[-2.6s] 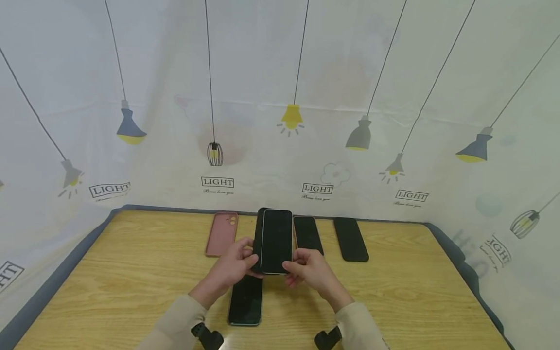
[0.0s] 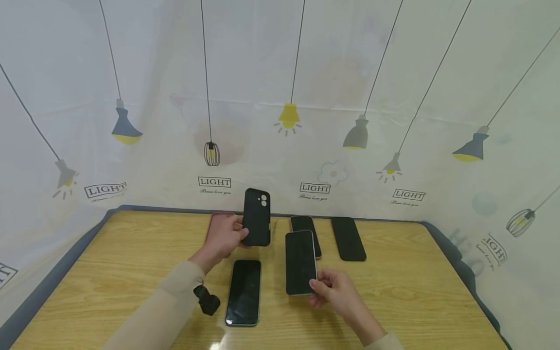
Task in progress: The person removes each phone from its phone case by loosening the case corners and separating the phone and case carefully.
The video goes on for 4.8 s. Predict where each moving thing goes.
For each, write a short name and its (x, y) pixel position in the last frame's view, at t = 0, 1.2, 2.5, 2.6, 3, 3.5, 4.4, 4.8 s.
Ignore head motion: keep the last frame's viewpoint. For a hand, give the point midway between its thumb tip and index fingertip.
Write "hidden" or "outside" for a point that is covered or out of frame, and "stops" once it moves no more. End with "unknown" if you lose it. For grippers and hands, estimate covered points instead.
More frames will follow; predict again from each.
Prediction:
black phone with silver edges: (301, 262) (293, 290) (292, 294) stops
black phone case: (256, 217) (256, 220) (256, 222) (256, 222) (257, 224) (257, 228) (259, 233) (260, 234)
left hand: (250, 223) (251, 225) (250, 228) (250, 227) (252, 229) (253, 232) (252, 236) (251, 239)
right hand: (309, 278) (303, 306) (306, 311) (307, 306) (309, 274) (312, 256) stops

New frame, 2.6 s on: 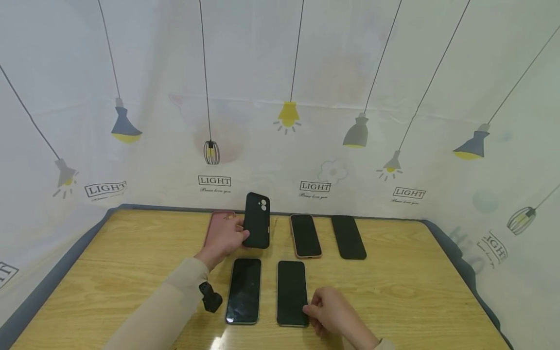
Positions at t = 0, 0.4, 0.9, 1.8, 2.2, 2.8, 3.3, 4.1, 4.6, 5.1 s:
black phone case: (256, 221) (258, 223) (259, 226) (261, 231) (262, 232) (261, 234) (258, 226) stops
left hand: (250, 226) (252, 228) (253, 231) (252, 235) (251, 238) (252, 227) (265, 230) (279, 240) (286, 244) (287, 244)
right hand: (307, 305) (309, 272) (312, 254) (310, 255) (309, 256) (315, 250) (321, 245) (319, 242) (314, 248) (309, 249)

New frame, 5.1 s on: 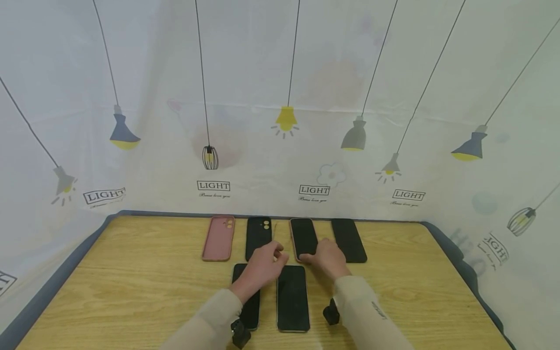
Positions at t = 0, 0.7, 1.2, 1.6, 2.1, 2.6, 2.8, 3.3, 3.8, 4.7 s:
dark blue phone: (304, 239) (304, 237) (301, 236) (298, 236) (285, 239) (278, 242) (278, 244) (283, 255) (282, 256) (283, 260)
pink phone case: (304, 240) (304, 238) (301, 237) (298, 237) (285, 240) (278, 243) (278, 245) (283, 256) (282, 257) (283, 261)
left hand: (287, 248) (280, 244) (273, 240) (271, 239) (272, 238) (273, 242) (273, 243) (275, 252) stops
right hand: (309, 252) (310, 250) (310, 244) (307, 246) (296, 251) (290, 256) (290, 255) (299, 228) (301, 229) (302, 233)

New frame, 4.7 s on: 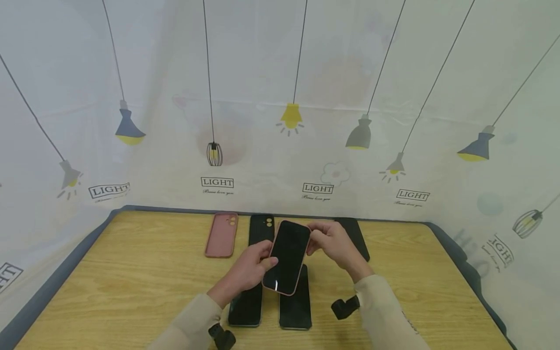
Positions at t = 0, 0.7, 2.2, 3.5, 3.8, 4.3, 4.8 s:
dark blue phone: (286, 258) (289, 256) (279, 234) (280, 233) (283, 232) (282, 235) (282, 237)
pink phone case: (286, 259) (289, 257) (279, 235) stops
left hand: (279, 252) (280, 252) (272, 234) (273, 232) (276, 233) stops
right hand: (305, 231) (307, 228) (287, 257) (295, 246) (297, 245) (294, 247) (295, 251)

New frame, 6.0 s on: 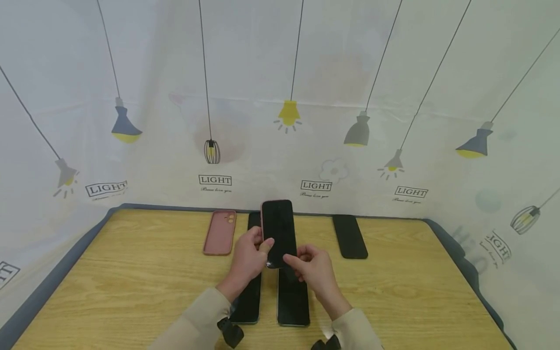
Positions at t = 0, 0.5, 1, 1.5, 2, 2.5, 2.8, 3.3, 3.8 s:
dark blue phone: (279, 234) (283, 236) (291, 234) (295, 234) (297, 236) (302, 237) (310, 238) (321, 240) (329, 245)
pink phone case: (277, 234) (280, 236) (288, 235) (292, 235) (281, 236) (283, 238) (286, 238) (291, 235) (293, 230)
left hand: (272, 236) (275, 237) (279, 237) (284, 243) (284, 246) (285, 247) (283, 248) (283, 244) (284, 237)
right hand: (289, 253) (293, 255) (301, 252) (305, 251) (307, 252) (312, 253) (318, 253) (330, 255) (338, 260)

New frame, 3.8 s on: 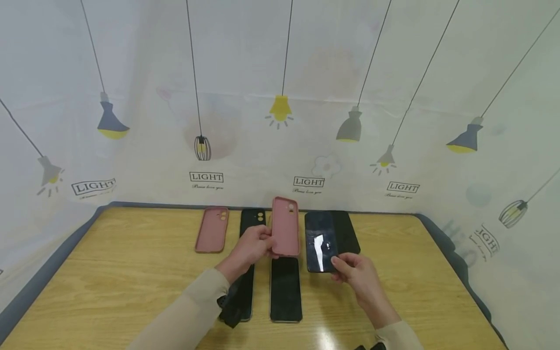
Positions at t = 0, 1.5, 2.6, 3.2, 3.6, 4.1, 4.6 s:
dark blue phone: (321, 241) (333, 278) (332, 288) stops
right hand: (330, 257) (342, 291) (344, 304) (346, 305) (350, 293) (348, 281) (346, 280)

